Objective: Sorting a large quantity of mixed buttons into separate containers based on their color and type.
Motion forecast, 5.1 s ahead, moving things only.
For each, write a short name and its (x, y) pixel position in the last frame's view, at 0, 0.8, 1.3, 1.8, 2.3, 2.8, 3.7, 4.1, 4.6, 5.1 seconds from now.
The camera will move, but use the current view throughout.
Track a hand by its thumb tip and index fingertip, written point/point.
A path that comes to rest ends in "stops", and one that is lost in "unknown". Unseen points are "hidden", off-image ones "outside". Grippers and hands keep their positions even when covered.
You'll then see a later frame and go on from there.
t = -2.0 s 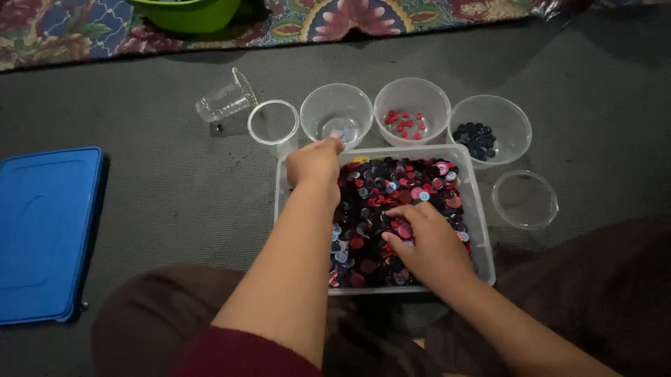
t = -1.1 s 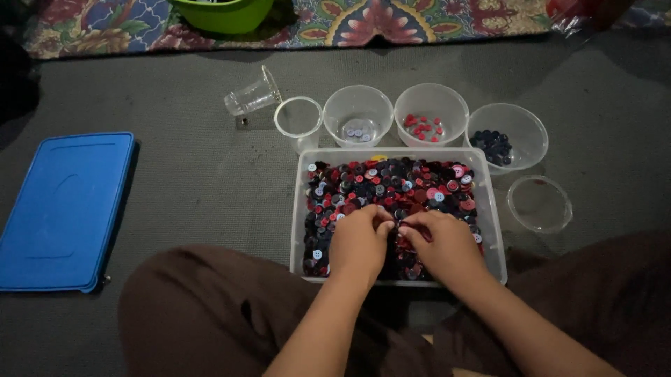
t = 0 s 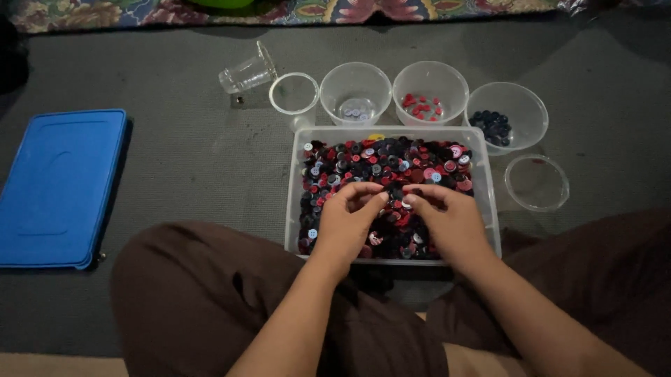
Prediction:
small red button: hidden hidden (414, 192) (404, 191) (423, 134) hidden hidden hidden hidden hidden
small red button: hidden hidden hidden hidden hidden hidden (398, 204) (408, 199) (421, 193) (422, 193)
left hand: (387, 196)/(383, 190) (401, 195)/(397, 201) (400, 197)/(400, 197) (397, 200)/(400, 196) (393, 209)/(394, 205) (390, 210)/(385, 210) (396, 203)/(384, 199) (392, 199)/(385, 195) (387, 208)/(382, 199) (394, 220)/(399, 220)
right hand: (409, 202)/(407, 194) (438, 198)/(433, 185) (423, 206)/(420, 195) (405, 195)/(406, 185) (428, 135)/(432, 129) (432, 121)/(440, 117) (399, 216)/(396, 203) (411, 208)/(412, 200) (418, 200)/(417, 197) (423, 200)/(420, 197)

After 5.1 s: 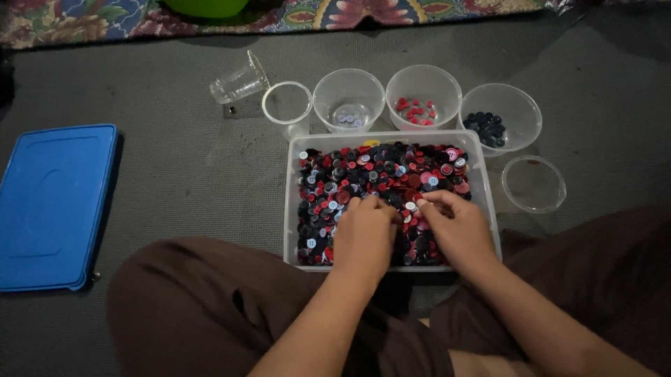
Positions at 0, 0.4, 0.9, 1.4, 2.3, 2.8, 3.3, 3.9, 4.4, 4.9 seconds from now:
small red button: (418, 198) (409, 208) (405, 209) (408, 201) hidden hidden hidden hidden hidden hidden
dark navy button: hidden hidden hidden hidden hidden (393, 202) (405, 206) (413, 207) stops
left hand: (391, 226)/(396, 226) (389, 207)/(391, 205) (397, 209)/(397, 205) (401, 204)/(404, 200) (386, 216)/(382, 210) (391, 210)/(388, 199) (399, 210)/(392, 206) (360, 198)/(340, 181) (382, 202)/(361, 186) (397, 210)/(378, 193)
right hand: (420, 205)/(416, 202) (413, 219)/(410, 213) (414, 218)/(406, 215) (412, 208)/(411, 203) (429, 121)/(427, 122) (400, 227)/(399, 206) (411, 217)/(410, 207) (414, 212)/(417, 208) (411, 213)/(411, 213) (419, 207)/(413, 207)

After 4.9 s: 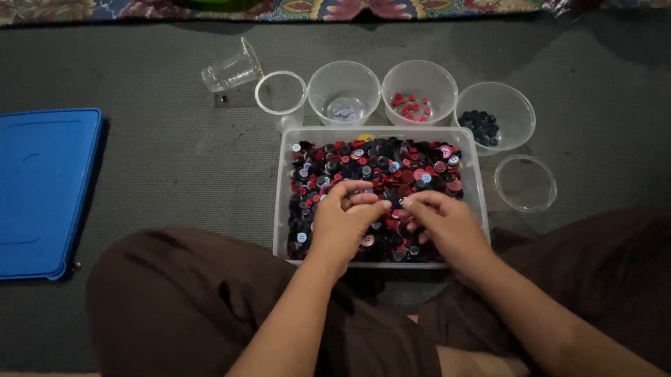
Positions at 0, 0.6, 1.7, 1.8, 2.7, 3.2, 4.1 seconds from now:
dark navy button: hidden hidden hidden hidden (384, 207) (393, 202) (466, 125)
left hand: (387, 205)/(369, 187) (391, 208)/(374, 193) (375, 221)/(374, 214) (377, 218)/(377, 212) (380, 207)/(369, 201) (381, 207)/(378, 198) (377, 224)/(374, 221)
right hand: (409, 203)/(403, 203) (403, 206)/(398, 206) (422, 151)/(423, 149) (400, 183)/(400, 174) (387, 221)/(388, 206) (403, 203)/(400, 200) (470, 130)/(463, 134)

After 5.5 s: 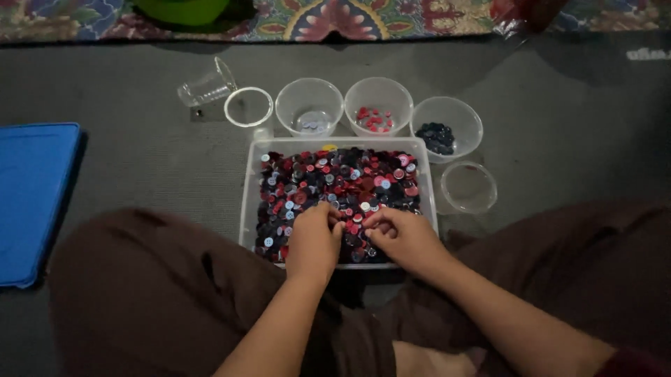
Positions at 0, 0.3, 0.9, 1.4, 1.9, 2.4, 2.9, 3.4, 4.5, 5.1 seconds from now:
small red button: hidden hidden (367, 224) (371, 219) (367, 221) (373, 213) (384, 195) (369, 193) hidden hidden
left hand: (342, 228)/(338, 222) (350, 224)/(347, 220) (363, 228)/(361, 219) (355, 235)/(354, 233) (359, 223)/(360, 219) (361, 217)/(367, 215) (350, 200)/(352, 196) (365, 195)/(360, 189) (358, 200)/(359, 195) (351, 212)/(352, 207)
right hand: (373, 237)/(369, 230) (374, 239)/(372, 228) (372, 238)/(369, 234) (376, 223)/(371, 221) (377, 230)/(371, 229) (378, 221)/(377, 216) (386, 197)/(385, 197) (372, 201)/(370, 198) (433, 137)/(417, 144) (362, 197)/(365, 184)

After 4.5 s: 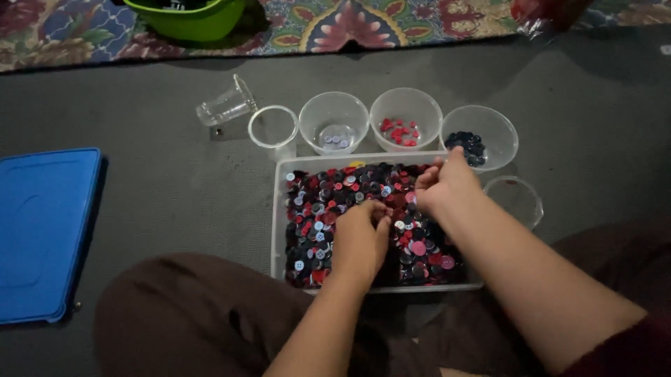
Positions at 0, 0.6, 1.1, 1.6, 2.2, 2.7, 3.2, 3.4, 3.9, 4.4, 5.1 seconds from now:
small red button: hidden hidden (389, 220) (387, 217) (384, 217) (390, 214) (399, 157) (401, 129) hidden hidden hidden
left hand: (387, 221)/(387, 214) (380, 234)/(381, 228) (387, 226)/(389, 220) (385, 218)/(385, 214) (381, 218)/(386, 215) (385, 216)/(386, 209) (387, 212)/(388, 204) (391, 249)/(387, 230) (363, 221)/(324, 212) (370, 203)/(343, 197) (349, 221)/(360, 216)
right hand: (464, 150)/(446, 157) (392, 218)/(394, 202) (396, 234)/(395, 218) (403, 225)/(400, 204) (418, 220)/(419, 202) (389, 224)/(390, 214) (403, 157)/(400, 161) (404, 127)/(412, 123) (391, 232)/(410, 202) (373, 210)/(384, 192) (429, 226)/(415, 205)

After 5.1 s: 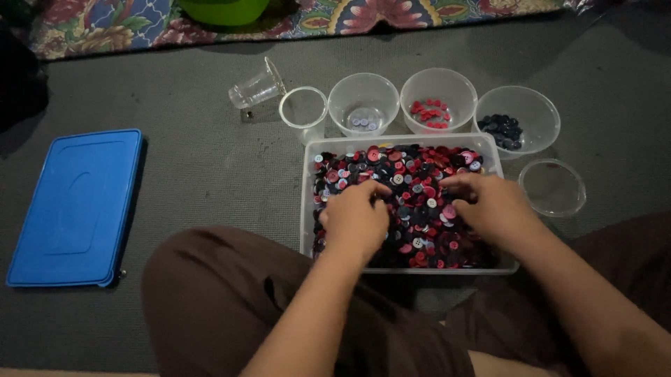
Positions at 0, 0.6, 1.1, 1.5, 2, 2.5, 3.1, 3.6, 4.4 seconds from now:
pale blue button: hidden hidden hidden (423, 210) (425, 206) (418, 200) (396, 180) (370, 120) hidden
dark navy button: hidden hidden hidden hidden hidden (431, 201) (424, 179) (456, 145) hidden
left hand: (379, 203)/(390, 198) (397, 224)/(396, 210) (397, 218)/(399, 218) (411, 219)/(414, 214) (417, 217)/(419, 213) (417, 204)/(415, 202) (396, 190)/(388, 179) (376, 125)/(357, 125) (410, 225)/(410, 216)
right hand: (460, 210)/(446, 188) (444, 226)/(435, 212) (417, 226)/(416, 222) (434, 215)/(429, 210) (434, 207)/(428, 201) (438, 204)/(433, 197) (428, 185)/(429, 175) (459, 143)/(456, 155) (475, 150)/(474, 143)

